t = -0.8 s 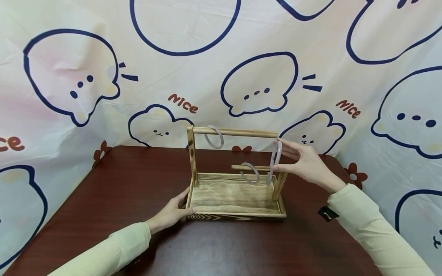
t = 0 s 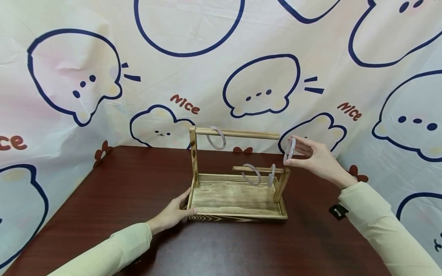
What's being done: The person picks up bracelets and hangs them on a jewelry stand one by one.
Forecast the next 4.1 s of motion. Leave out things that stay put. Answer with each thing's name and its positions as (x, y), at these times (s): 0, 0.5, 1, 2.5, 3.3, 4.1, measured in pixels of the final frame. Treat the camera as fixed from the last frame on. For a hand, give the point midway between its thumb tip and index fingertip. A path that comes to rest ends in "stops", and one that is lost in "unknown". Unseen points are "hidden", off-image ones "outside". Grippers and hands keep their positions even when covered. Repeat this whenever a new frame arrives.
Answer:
pale lavender bangle bracelet: (290, 150) (286, 141) (281, 137) (253, 132) (248, 138) (248, 140)
right hand: (283, 148) (280, 139) (273, 136) (245, 131) (240, 138) (239, 136)

